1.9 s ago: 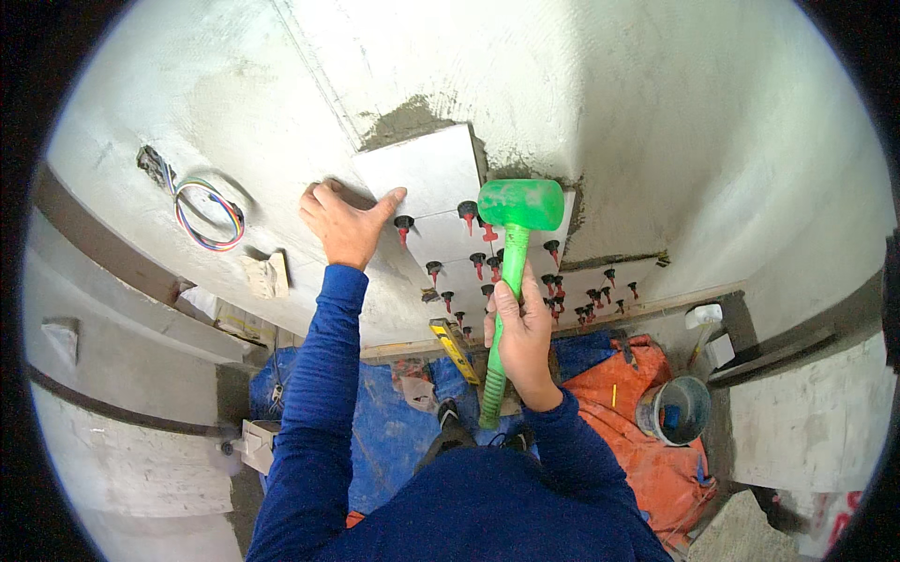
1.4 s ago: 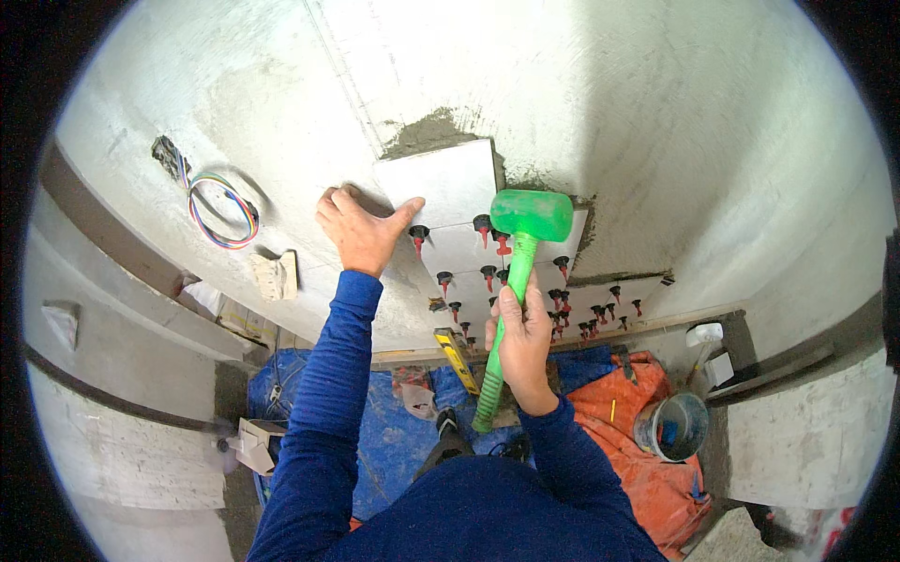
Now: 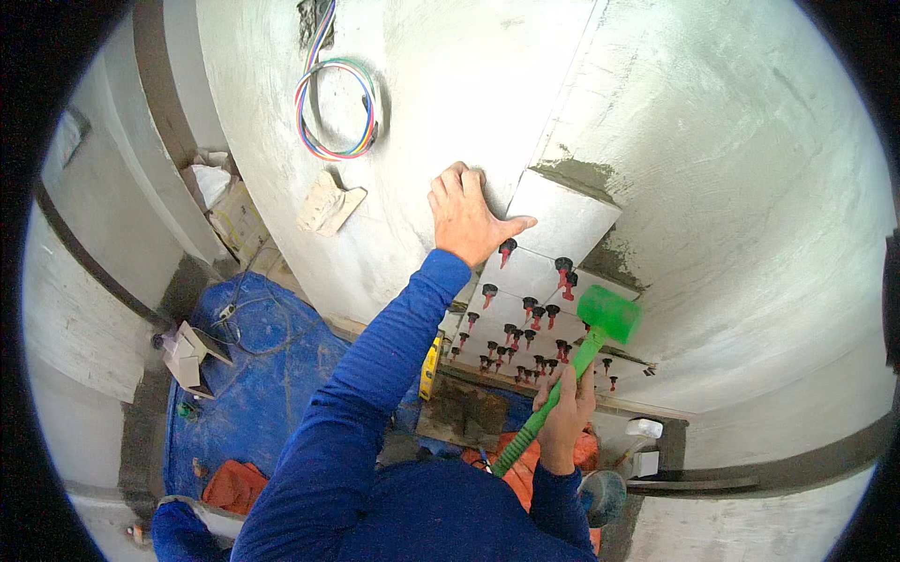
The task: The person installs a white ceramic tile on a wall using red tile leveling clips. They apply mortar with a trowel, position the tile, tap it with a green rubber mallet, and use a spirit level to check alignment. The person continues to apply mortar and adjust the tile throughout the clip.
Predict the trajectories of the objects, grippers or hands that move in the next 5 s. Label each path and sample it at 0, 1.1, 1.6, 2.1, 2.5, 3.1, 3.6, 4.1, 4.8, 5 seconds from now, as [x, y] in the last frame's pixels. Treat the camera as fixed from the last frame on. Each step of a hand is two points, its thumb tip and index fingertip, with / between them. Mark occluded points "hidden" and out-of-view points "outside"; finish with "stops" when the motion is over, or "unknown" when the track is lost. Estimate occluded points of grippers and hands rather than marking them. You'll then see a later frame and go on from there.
green rubber mallet: [586, 351] hidden [468, 530] [449, 521] [468, 512] [455, 506] [485, 528] [588, 497] [504, 529] [507, 517]
left hand: [527, 221]/[475, 173] [411, 351]/[405, 353] [357, 400]/[351, 397] [368, 389]/[364, 385] [371, 374]/[365, 372] [379, 389]/[374, 384] [381, 370]/[373, 364] [369, 390]/[364, 390] [374, 363]/[367, 359] [394, 348]/[387, 325]
right hand: [571, 368]/[580, 348] [505, 535]/[506, 536] [458, 537]/[457, 536] [437, 526]/[449, 527] [465, 516]/[468, 513] [444, 510]/[450, 512] [475, 523]/[483, 530] [570, 503]/[578, 510] [464, 524]/[476, 522] [443, 537]/[445, 543]

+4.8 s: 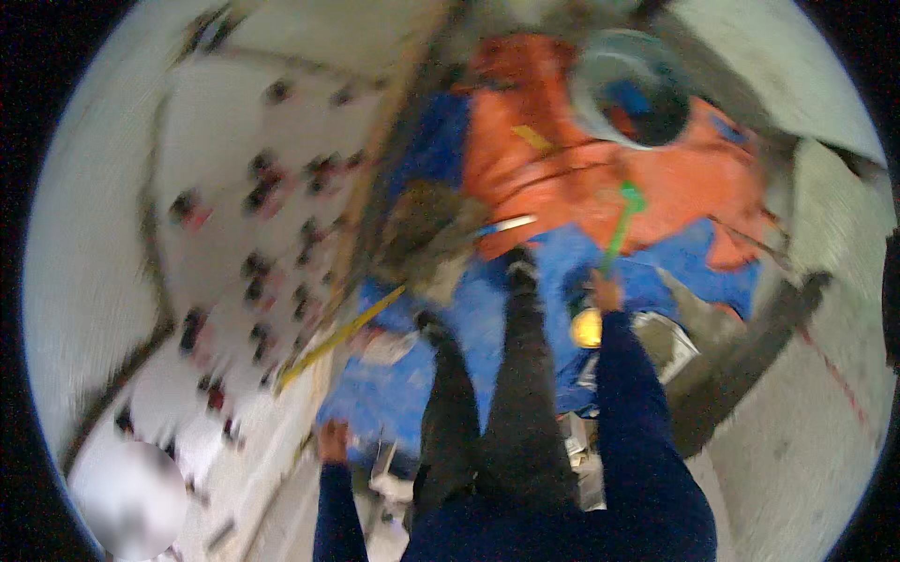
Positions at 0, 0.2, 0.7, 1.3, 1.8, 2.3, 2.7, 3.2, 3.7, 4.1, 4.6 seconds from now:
green rubber mallet: [622, 225] [608, 208] stops
yellow spirit level: [340, 336] [340, 336] [342, 346] [245, 480] [159, 488] [147, 473] [144, 478] [143, 476] [137, 481] [137, 483] [240, 520]
left hand: [339, 418]/[339, 414] [324, 382]/[306, 372] [329, 357]/[313, 356] [217, 547]/[203, 539] [199, 540]/[189, 534] [198, 537]/[192, 535] [197, 541]/[191, 537] [195, 549]/[190, 548] [197, 551]/[193, 552] [197, 551]/[193, 550] [211, 552]/[201, 549]
right hand: [589, 287]/[593, 269] [591, 335]/[604, 327] [460, 367]/[465, 346] [256, 514]/[246, 513] [180, 519]/[167, 515] [172, 504]/[159, 501] [173, 501]/[158, 502] [171, 501]/[156, 497] [167, 503]/[153, 497] [165, 501]/[155, 491] [254, 517]/[237, 509]

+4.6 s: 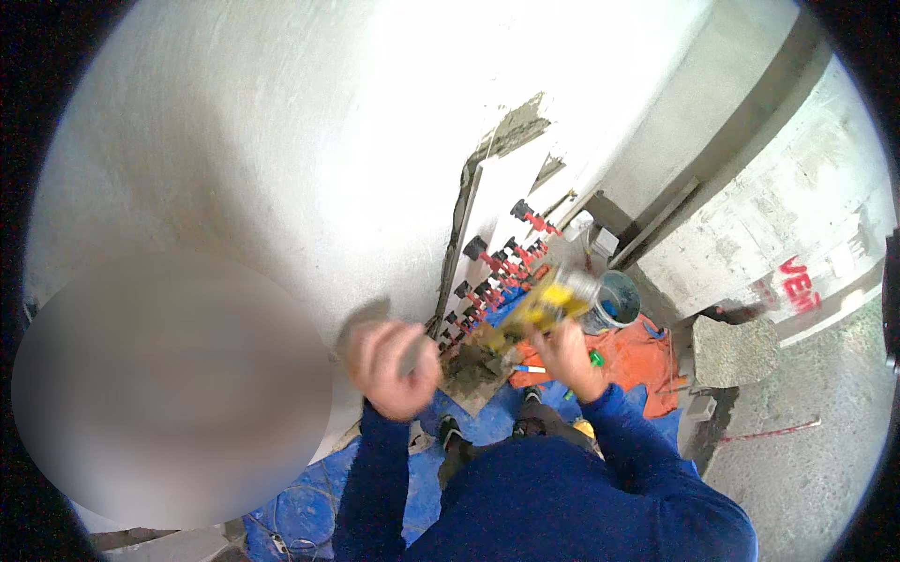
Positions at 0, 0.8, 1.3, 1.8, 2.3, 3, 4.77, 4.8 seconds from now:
yellow spirit level: [548, 305] [418, 409] [409, 403] stops
trowel with blue and white handle: [516, 369] [516, 369] [516, 369] [516, 369] [516, 369] [516, 369] [550, 366] [562, 363]
left hand: [429, 339]/[417, 323] [410, 415]/[395, 410] [408, 409]/[394, 395] [397, 409]/[386, 403] [460, 485]/[451, 486] [473, 481]/[465, 484] [509, 477]/[517, 483] [508, 471]/[518, 476]
right hand: [524, 330]/[526, 312] [591, 424]/[594, 415] [623, 445]/[628, 436] [613, 441]/[618, 436] [607, 354]/[607, 353] [587, 360]/[589, 362] [562, 371]/[552, 362] [574, 366]/[562, 360]

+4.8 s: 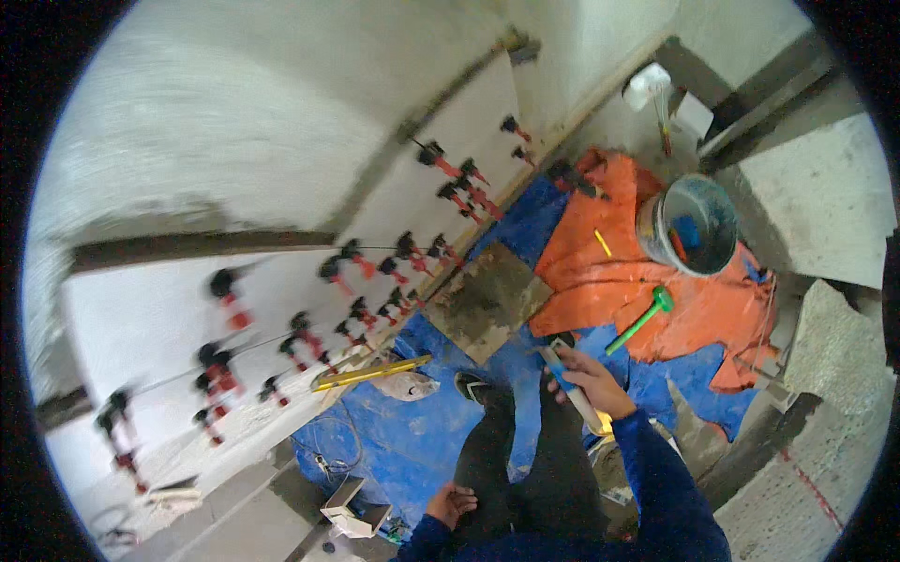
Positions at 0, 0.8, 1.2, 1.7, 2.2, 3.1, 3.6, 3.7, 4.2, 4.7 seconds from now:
trowel with blue and white handle: [551, 362] [300, 461] [269, 441] [408, 379] [626, 387] [510, 394] [503, 371] [485, 363] [448, 341] [442, 348]
trowel with orange handle: [678, 246] hidden hidden hidden hidden [683, 217] [691, 234] [674, 248] [511, 340] [509, 324]
right hand: [566, 375]/[556, 354] outside/[306, 503] [253, 530]/[271, 477] [434, 498]/[408, 424] [618, 418]/[621, 390] [667, 249]/[674, 243] [683, 297]/[682, 297] [662, 309]/[669, 307] [523, 379]/[522, 354] [517, 354]/[516, 338]

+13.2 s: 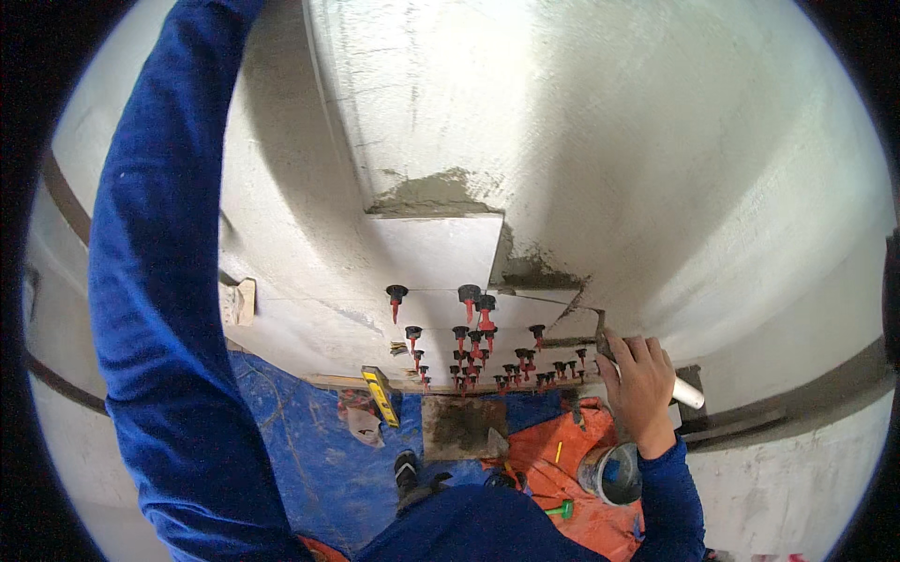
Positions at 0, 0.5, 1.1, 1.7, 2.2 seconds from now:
trowel with blue and white handle: [600, 330] [578, 322] [579, 307] [586, 301] [590, 297]
right hand: [604, 358]/[613, 332] [583, 352]/[591, 328] [584, 337]/[593, 314] [584, 334]/[595, 312] [589, 329]/[602, 306]

